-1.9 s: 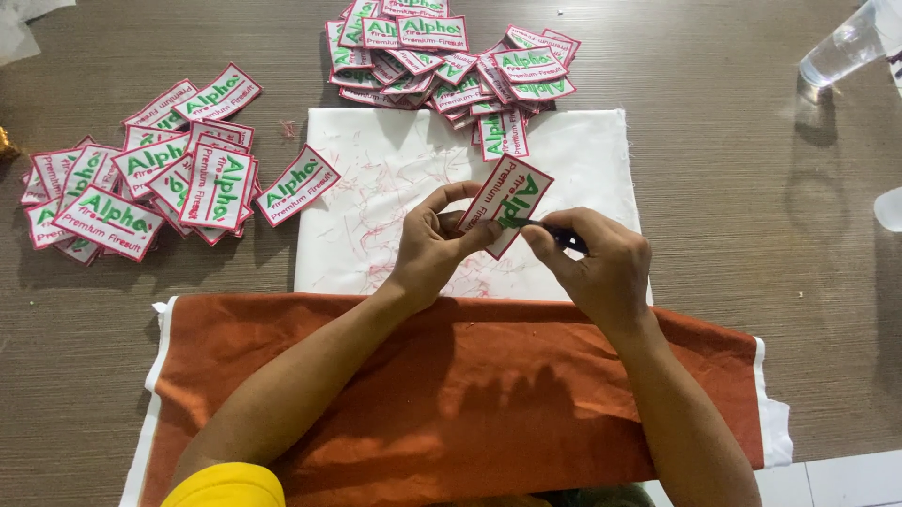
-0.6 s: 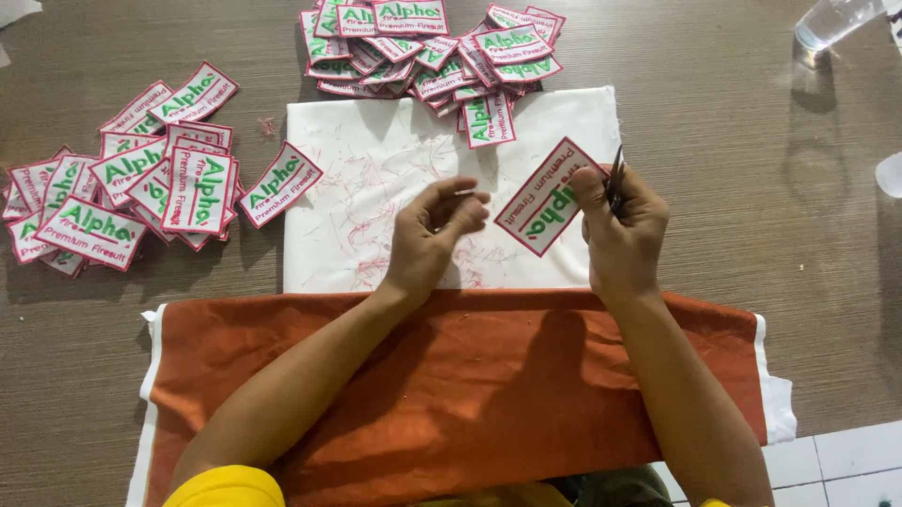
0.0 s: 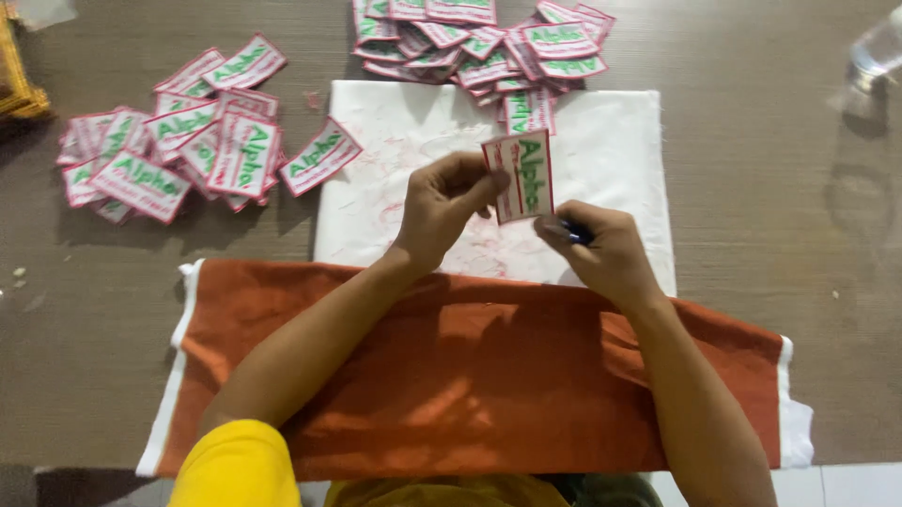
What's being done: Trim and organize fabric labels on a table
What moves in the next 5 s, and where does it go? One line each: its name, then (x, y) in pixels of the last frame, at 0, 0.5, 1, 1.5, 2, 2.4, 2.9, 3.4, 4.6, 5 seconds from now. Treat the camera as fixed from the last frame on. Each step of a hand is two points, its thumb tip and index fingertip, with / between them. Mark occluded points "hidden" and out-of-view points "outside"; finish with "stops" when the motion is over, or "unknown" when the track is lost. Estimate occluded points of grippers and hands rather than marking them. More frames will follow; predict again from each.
red-bordered Alpha fabric label: (519, 176) (280, 139) (256, 151) (232, 162) stops
red-bordered Alpha fabric label: (527, 111) (527, 111) (527, 111) (527, 111) (579, 167) (537, 215) (532, 238) (526, 239) (527, 264) (525, 244)
dark blue thread snips: (572, 230) (566, 215) (560, 220) (592, 212) (668, 174) (598, 190) (666, 148) (588, 226) (600, 237) (602, 235)
red-bordered Alpha fabric label: (320, 156) (320, 156) (304, 141) (280, 145) stops
left hand: (509, 175)/(503, 165) (247, 154)/(246, 102) (329, 161)/(294, 126) (513, 136)/(485, 121) (562, 208)/(549, 172) (531, 213)/(535, 191) (521, 230)/(529, 212) (519, 231)/(523, 209) (529, 255)/(542, 241) (525, 229)/(531, 216)
right hand: (540, 227)/(548, 233) (543, 214)/(549, 228) (535, 219)/(549, 233) (573, 196)/(556, 219) (642, 156)/(612, 177) (556, 186)/(561, 181) (662, 140)/(639, 156) (560, 229)/(589, 214) (572, 228)/(599, 239) (576, 233)/(606, 234)

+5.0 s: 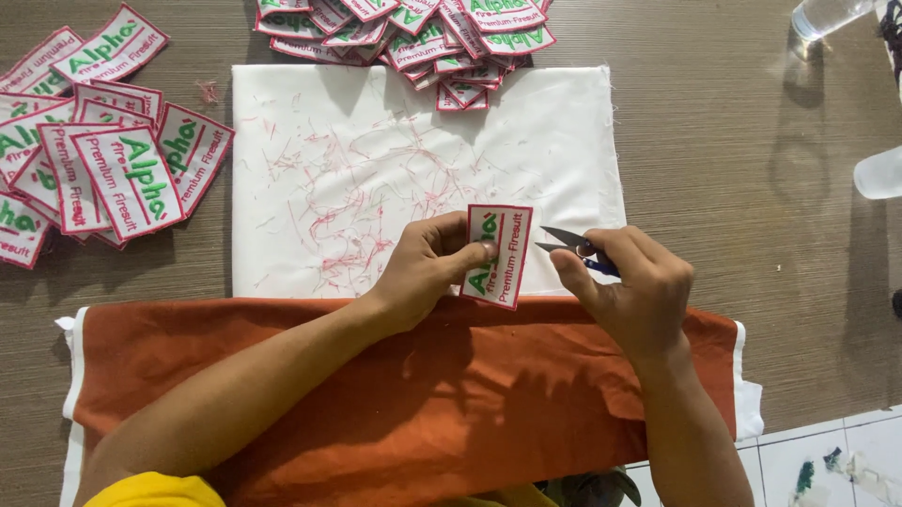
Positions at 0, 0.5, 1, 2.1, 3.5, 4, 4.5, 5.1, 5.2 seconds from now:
red-bordered Alpha fabric label: (496, 255) (499, 255) (498, 255) (490, 232) (490, 245) (489, 244) (491, 245) (487, 253) (485, 253)
dark blue thread snips: (582, 249) (561, 249) (560, 259) (600, 221) (626, 217) (572, 241) (578, 221) (560, 251) (558, 254)
left hand: (497, 246)/(502, 229) (505, 252)/(513, 219) (503, 248)/(510, 218) (495, 239)/(486, 215) (504, 255)/(490, 222) (494, 245)/(489, 222) (490, 246)/(491, 233) (482, 249)/(504, 243) (480, 247)/(499, 244)
right hand: (554, 250)/(585, 246) (537, 252)/(565, 250) (532, 258)/(562, 255) (591, 226)/(572, 236) (603, 206)/(577, 228) (544, 253)/(541, 241) (588, 221)/(555, 243) (551, 240)/(544, 271) (543, 245)/(540, 272)

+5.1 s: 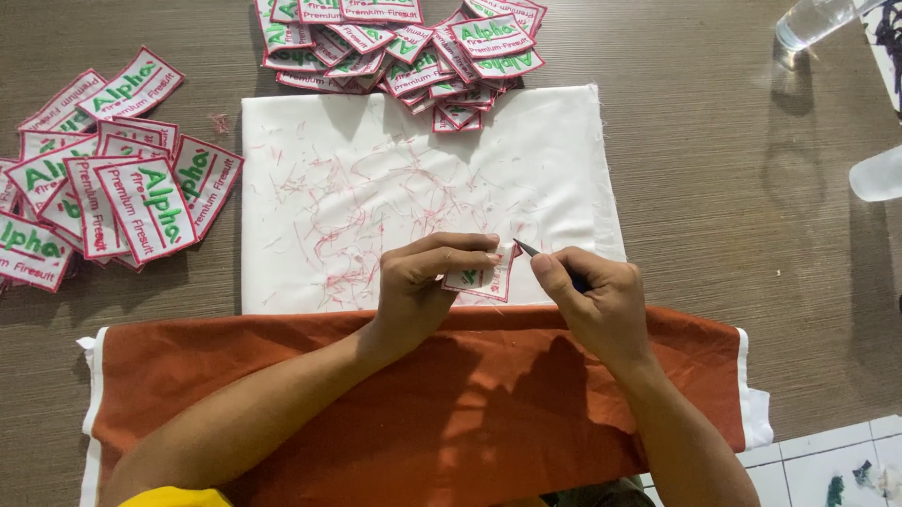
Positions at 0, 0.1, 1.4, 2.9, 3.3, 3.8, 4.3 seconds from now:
red-bordered Alpha fabric label: (482, 268) (481, 268) (487, 260) (499, 290) (502, 304) (501, 283) (492, 277)
dark blue thread snips: (554, 263) (552, 267) (545, 260) (538, 267) (569, 246) (575, 240) (551, 269)
left hand: (477, 264)/(497, 257) (476, 262)/(493, 259) (481, 256)/(485, 242) (487, 253)/(502, 249) (496, 270)/(510, 264) (488, 258)/(498, 236) (477, 267)/(488, 248)
right hand: (544, 253)/(540, 284) (537, 259)/(537, 284) (538, 249)/(541, 288) (515, 264)/(537, 263) (530, 272)/(534, 248) (577, 233)/(566, 255) (536, 265)/(554, 277)

